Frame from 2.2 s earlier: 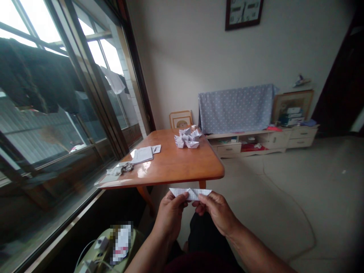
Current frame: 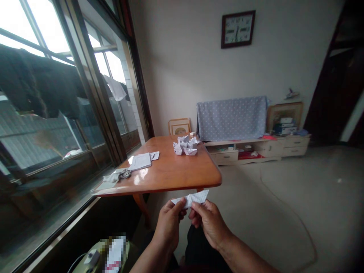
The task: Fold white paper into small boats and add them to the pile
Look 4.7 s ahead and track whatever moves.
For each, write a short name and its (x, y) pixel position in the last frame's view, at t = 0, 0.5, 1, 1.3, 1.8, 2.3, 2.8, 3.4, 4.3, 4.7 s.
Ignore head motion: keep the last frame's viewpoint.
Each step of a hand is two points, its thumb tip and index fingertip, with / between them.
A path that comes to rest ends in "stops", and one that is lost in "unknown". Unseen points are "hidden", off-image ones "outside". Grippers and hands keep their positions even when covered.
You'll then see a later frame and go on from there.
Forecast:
left hand: (185, 200)/(184, 208) (181, 199)/(179, 208) (179, 201)/(178, 210) (179, 202)/(178, 210) (179, 201)/(177, 210) (178, 201)/(177, 211) (189, 205)/(188, 217) (189, 206)/(189, 217) (182, 202)/(188, 209) (181, 205)/(178, 193)
right hand: (194, 202)/(192, 210) (191, 199)/(190, 207) (188, 201)/(184, 209) (187, 204)/(183, 210) (183, 206)/(180, 214) (190, 201)/(189, 207) (191, 201)/(191, 210) (202, 198)/(199, 206) (206, 195)/(204, 195) (208, 194)/(208, 193)

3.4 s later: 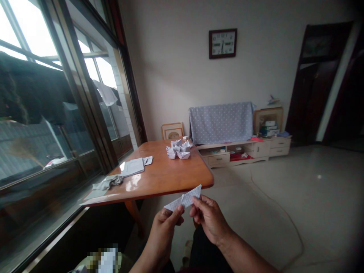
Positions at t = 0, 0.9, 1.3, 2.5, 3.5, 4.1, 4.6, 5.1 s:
white paper boat: (184, 199) (184, 201) (189, 197) (189, 215) (193, 212) (194, 206) (187, 194) (193, 199)
left hand: (182, 206)/(183, 217) (175, 204)/(182, 210) (175, 206)/(171, 195) (189, 212)/(189, 220) (187, 206)/(186, 217) (183, 201)/(181, 214) (179, 198)/(179, 208) (189, 205)/(188, 213)
right hand: (194, 198)/(192, 207) (198, 195)/(196, 195) (200, 194)/(200, 194) (191, 211)/(193, 219) (199, 206)/(202, 215) (202, 198)/(208, 208) (198, 199)/(196, 207) (194, 199)/(196, 212)

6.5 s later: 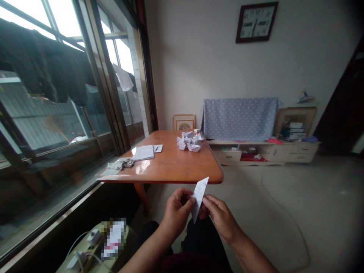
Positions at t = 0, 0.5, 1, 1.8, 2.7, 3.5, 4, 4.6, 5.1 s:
white paper boat: (199, 196) (199, 197) (203, 198) (203, 202) (197, 203) (197, 206) (196, 209) (195, 201) (194, 187)
left hand: (197, 199)/(193, 198) (196, 201)/(193, 198) (193, 203)/(195, 204) (195, 204)/(196, 203) (195, 201)/(191, 203) (192, 204)/(193, 204) (192, 208)/(194, 205) (191, 206)/(194, 203) (193, 192)/(195, 191)
right hand: (205, 198)/(199, 208) (204, 199)/(198, 205) (202, 202)/(197, 204) (201, 204)/(197, 202) (204, 202)/(197, 202) (202, 207)/(198, 212) (205, 204)/(204, 210) (200, 209)/(198, 208) (197, 193)/(195, 189)

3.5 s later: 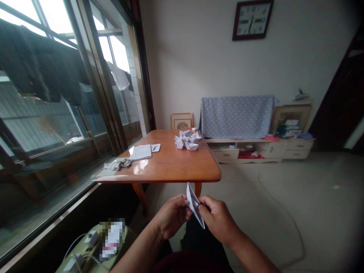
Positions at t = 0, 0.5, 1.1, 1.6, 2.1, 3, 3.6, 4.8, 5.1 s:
white paper boat: (195, 205) (194, 208) (192, 200) (192, 186) (188, 171) (187, 149) (184, 145) (190, 143) (190, 143)
left hand: (190, 203)/(190, 203) (190, 207)/(191, 204) (189, 205)/(192, 202) (190, 191)/(193, 190) (184, 175)/(186, 175) (185, 153)/(186, 153) (182, 148)/(183, 148) stops
right hand: (200, 206)/(196, 211) (202, 203)/(201, 209) (198, 208)/(196, 207) (195, 192)/(193, 188) (190, 176)/(188, 172) (189, 155)/(186, 154) (187, 149)/(185, 148) (195, 144)/(193, 142) (194, 144)/(193, 143)

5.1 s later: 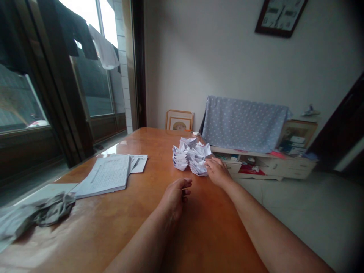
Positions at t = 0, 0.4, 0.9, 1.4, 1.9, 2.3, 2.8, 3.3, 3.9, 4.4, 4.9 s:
white paper boat: (199, 164) (199, 164) (200, 164) (200, 164) (199, 164) (199, 164) (200, 166) (200, 165) (200, 178) (199, 180) (199, 182)
stack of nested white paper boats: (198, 171) (198, 171) (198, 171) (198, 171) (198, 171) (198, 171) (198, 171) (199, 171) (199, 185) (199, 190) (199, 191)
left hand: (190, 181)/(190, 182) (191, 181)/(191, 182) (191, 182)/(192, 182) (192, 182)/(192, 183) (192, 182)/(192, 183) (193, 182)/(192, 183) (194, 182)/(194, 182) (196, 182)/(194, 183) (191, 178)/(186, 173) (194, 181)/(195, 181) (194, 182)/(196, 182)
right hand: (208, 168)/(204, 164) (210, 166)/(206, 163) (210, 166)/(206, 164) (211, 166)/(207, 163) (210, 166)/(205, 163) (209, 168)/(205, 164) (209, 169)/(206, 169) (206, 174)/(204, 170) (210, 185)/(208, 183) (210, 185)/(207, 185) (207, 186)/(207, 189)

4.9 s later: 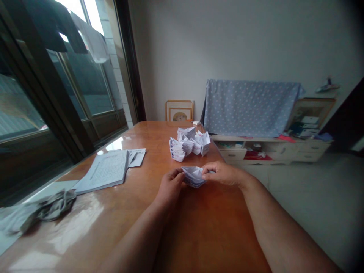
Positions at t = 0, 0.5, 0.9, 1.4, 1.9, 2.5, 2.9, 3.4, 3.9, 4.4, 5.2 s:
white paper boat: (194, 173) (193, 172) (194, 171) (192, 173) (196, 173) (198, 172) (198, 174) (198, 172) (197, 167) (201, 156) (201, 155)
stack of nested white paper boats: (195, 181) (194, 181) (195, 181) (194, 181) (196, 180) (197, 180) (197, 182) (196, 180) (196, 174) (201, 161) (201, 160)
right hand: (203, 177)/(203, 179) (196, 176)/(195, 175) (199, 173)/(198, 173) (198, 178)/(196, 180) (201, 167)/(196, 163) (207, 161)/(211, 172) (203, 166)/(206, 176) (208, 167)/(209, 170) (209, 162)/(210, 164) (212, 155)/(212, 158) (224, 145)/(222, 147)

